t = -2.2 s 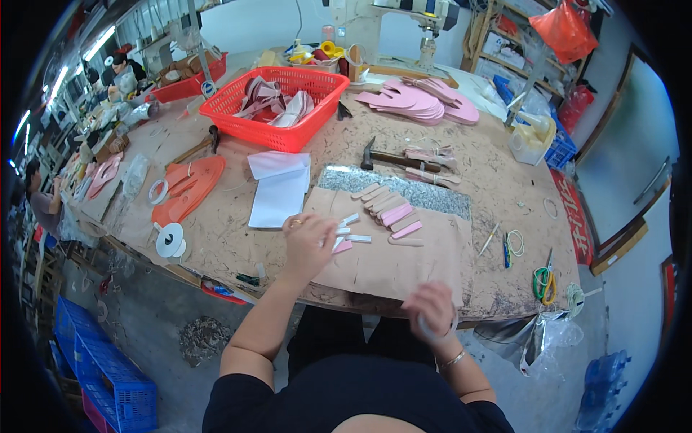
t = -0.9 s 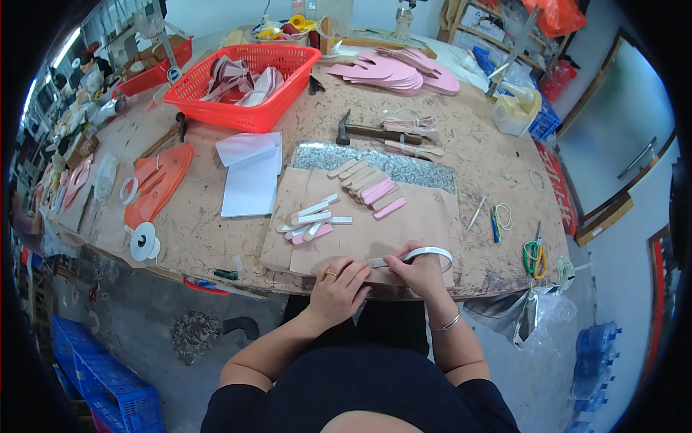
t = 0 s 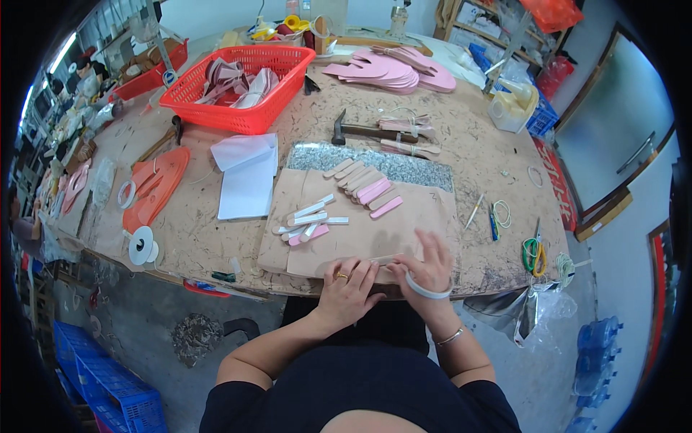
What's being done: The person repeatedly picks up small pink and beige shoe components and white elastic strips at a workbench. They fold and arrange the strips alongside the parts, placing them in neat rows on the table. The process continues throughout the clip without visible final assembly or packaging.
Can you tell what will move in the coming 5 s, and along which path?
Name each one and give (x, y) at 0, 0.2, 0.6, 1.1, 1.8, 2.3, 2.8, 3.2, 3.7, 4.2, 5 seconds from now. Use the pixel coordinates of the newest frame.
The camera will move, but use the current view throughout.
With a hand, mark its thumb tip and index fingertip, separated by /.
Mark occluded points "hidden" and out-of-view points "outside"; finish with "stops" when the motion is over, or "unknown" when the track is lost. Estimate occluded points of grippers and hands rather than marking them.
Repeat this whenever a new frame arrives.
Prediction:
white tape roll: (427, 288) (427, 279) (447, 261) (440, 274) (424, 312) (448, 282) (452, 300) (448, 302) (442, 296) (434, 247) (430, 256)
pink and beige strip 1: (381, 262) (385, 260) (390, 259) (389, 259) (314, 222) (306, 213) stops
pink and beige strip 2: (386, 207) (386, 207) (386, 207) (386, 207) (386, 207) (390, 203) (380, 256) (382, 259) (381, 261) (372, 256) (373, 263)
left hand: (379, 295)/(375, 264) (379, 296)/(374, 264) (378, 296)/(373, 264) (385, 271)/(382, 250) (327, 222)/(328, 221) (375, 210)/(376, 203) (379, 253)/(380, 245) (389, 265)/(401, 250) (358, 245)/(362, 248) (364, 268)/(365, 260) (361, 280)/(366, 265)
right hand: (391, 267)/(403, 253) (393, 275)/(404, 249) (412, 253)/(419, 240) (406, 258)/(415, 247) (395, 280)/(395, 279) (428, 254)/(433, 250) (425, 271)/(425, 264) (417, 277)/(413, 267) (412, 271)/(412, 268) (394, 250)/(399, 249) (390, 258)/(397, 256)

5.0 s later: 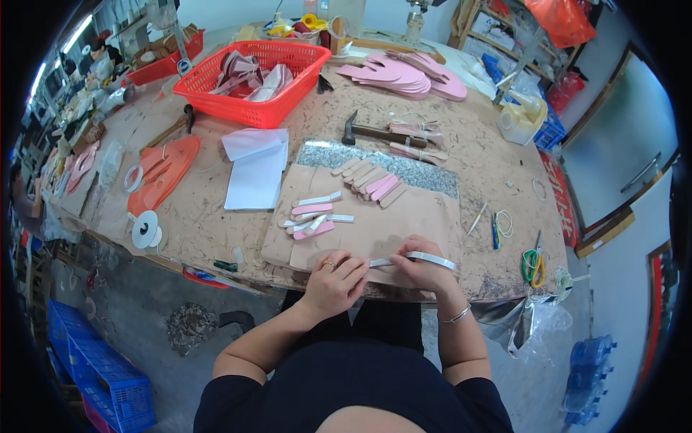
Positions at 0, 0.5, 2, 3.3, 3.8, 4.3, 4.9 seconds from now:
white tape roll: (430, 260) (428, 267) (445, 274) (441, 288) (457, 280) (433, 270) (440, 272)
pink and beige strip 2: (374, 263) (376, 263) (390, 252) hidden (292, 202) stops
pink and beige strip 3: (394, 195) (394, 195) (394, 195) (394, 195) (393, 229) (383, 268) (389, 261)
left hand: (361, 279)/(367, 265) (362, 280)/(367, 264) (388, 266)/(385, 249) (329, 208)/(332, 203) (379, 228)/(375, 226) (369, 290)/(373, 267) (375, 264)/(381, 238)
right hand: (392, 259)/(399, 259) (391, 261)/(399, 262) (409, 255)/(410, 250) (417, 262)/(422, 261) (431, 255)/(438, 257) (392, 258)/(398, 263) (401, 255)/(409, 261)

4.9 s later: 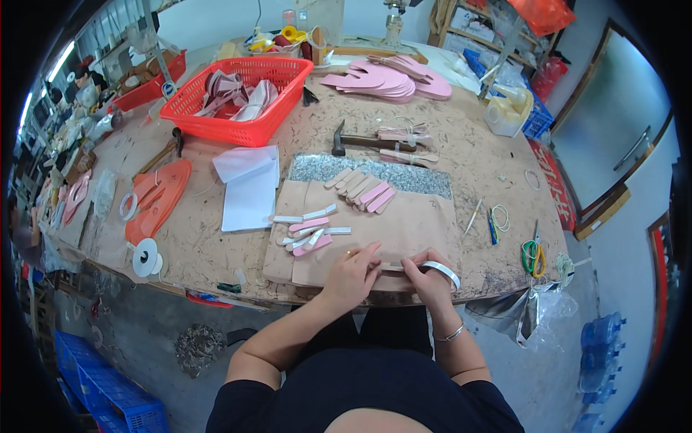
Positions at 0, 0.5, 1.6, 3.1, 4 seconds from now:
white tape roll: (441, 273) (431, 272) (446, 263) (496, 212) (525, 186)
pink and beige strip 3: (389, 267) (379, 274) (391, 269) (309, 236) (309, 236)
left hand: (376, 271)/(380, 246) (370, 291)/(372, 280) (373, 294)/(376, 275) (491, 378)/(507, 363) outside/(533, 412)
right hand: (401, 260)/(409, 266) (390, 268)/(398, 270) (410, 260)/(417, 259) (472, 194)/(473, 191) (504, 168)/(505, 163)

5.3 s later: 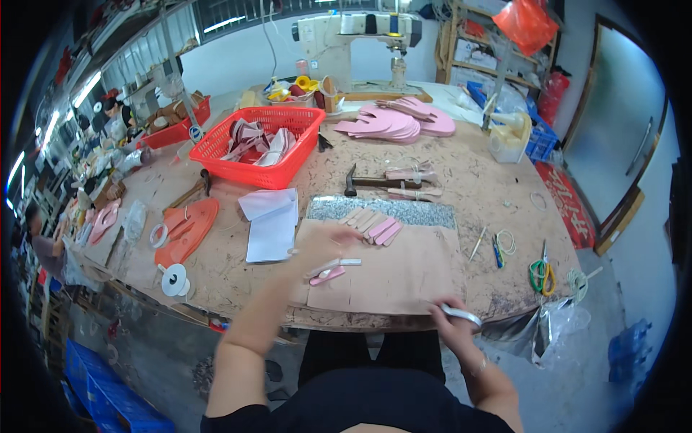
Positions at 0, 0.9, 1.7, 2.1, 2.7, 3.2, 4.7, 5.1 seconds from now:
white tape roll: (462, 316) (435, 272) (429, 277) (429, 280) (454, 274) (448, 286) (448, 292) (426, 290)
pink and beige strip 4: hidden (386, 286) (386, 295) (384, 295) (398, 289) (399, 288) (308, 266) (308, 266)
left hand: (340, 231)/(345, 225) (377, 301)/(380, 288) (383, 322)/(381, 298) (382, 325)/(380, 300) (392, 324)/(383, 294) (391, 321)/(383, 292) (375, 304)/(372, 295) (376, 321)/(373, 302)
right hand: (428, 309)/(430, 304) (412, 264)/(416, 262) (391, 285)/(397, 285) (392, 287)/(398, 288) (418, 279)/(421, 273) (418, 281)/(425, 279) (415, 289)/(422, 285) (390, 292)/(393, 290)

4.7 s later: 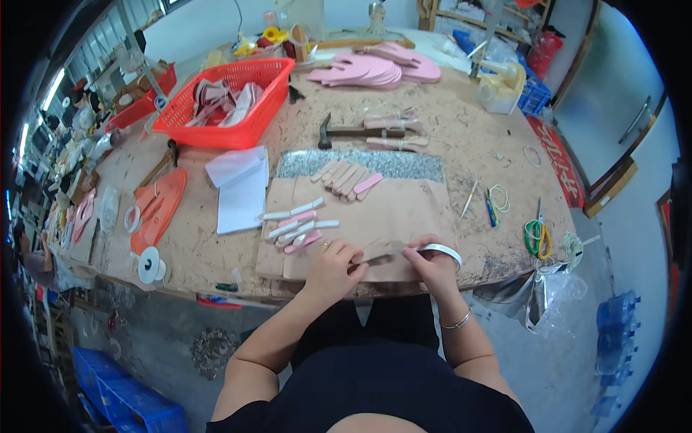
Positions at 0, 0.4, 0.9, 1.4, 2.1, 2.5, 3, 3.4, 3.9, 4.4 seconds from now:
white tape roll: (441, 253) (417, 250) (415, 255) (431, 240) (422, 255) (427, 261) (402, 251) (405, 262) (434, 226) (432, 238)
pink and beige strip 5: (376, 258) (367, 264) (372, 263) (381, 252) (377, 247) (288, 222) (273, 230) stops
left hand: (362, 267)/(358, 257) (363, 285)/(359, 264) (368, 290)/(371, 268) (371, 289)/(371, 266) (374, 251)/(375, 243) (305, 227)/(311, 221) (356, 269)/(356, 257) (370, 279)/(362, 253) (373, 278)/(360, 254) (379, 249)/(375, 238)
right hand: (405, 250)/(412, 245) (377, 253)/(381, 251) (379, 254)/(383, 247) (397, 242)/(405, 240) (383, 250)/(389, 246) (388, 256)/(389, 253) (370, 247)/(374, 246) (374, 251)/(379, 240) (399, 234)/(404, 222) (392, 239)/(401, 231)

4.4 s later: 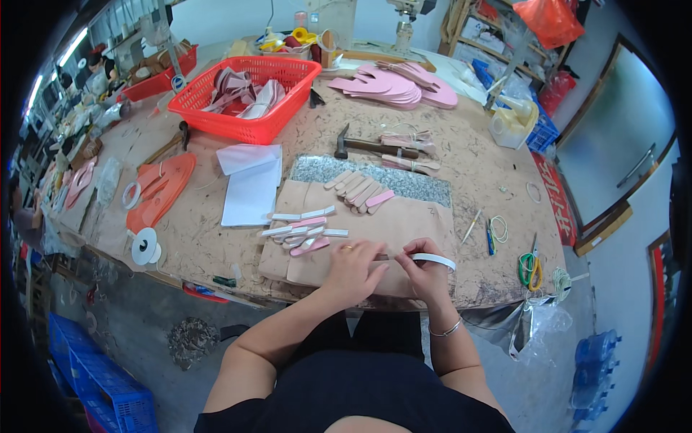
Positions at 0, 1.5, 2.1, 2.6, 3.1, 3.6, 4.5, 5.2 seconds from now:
white tape roll: (434, 260) (402, 271) (392, 295) (432, 275) (426, 282) (423, 292) (444, 281) (446, 279)
pink and beige strip 6: (384, 257) (305, 244) hidden hidden hidden hidden hidden hidden
pink and beige strip 7: hidden (356, 274) (357, 270) (372, 271) (368, 270) hidden hidden hidden
left hand: (382, 264)/(379, 253) (349, 290)/(348, 279) (347, 298)/(349, 273) (355, 297)/(352, 274) (364, 288)/(358, 269) (367, 279)/(369, 276) (383, 206)/(380, 196) (363, 275)/(368, 269)
right hand: (395, 256)/(404, 249) (363, 272)/(372, 264) (362, 277)/(375, 258) (397, 266)/(405, 266) (397, 265)/(403, 264) (387, 280)/(393, 278) (423, 258)/(424, 255) (416, 260)/(421, 259)

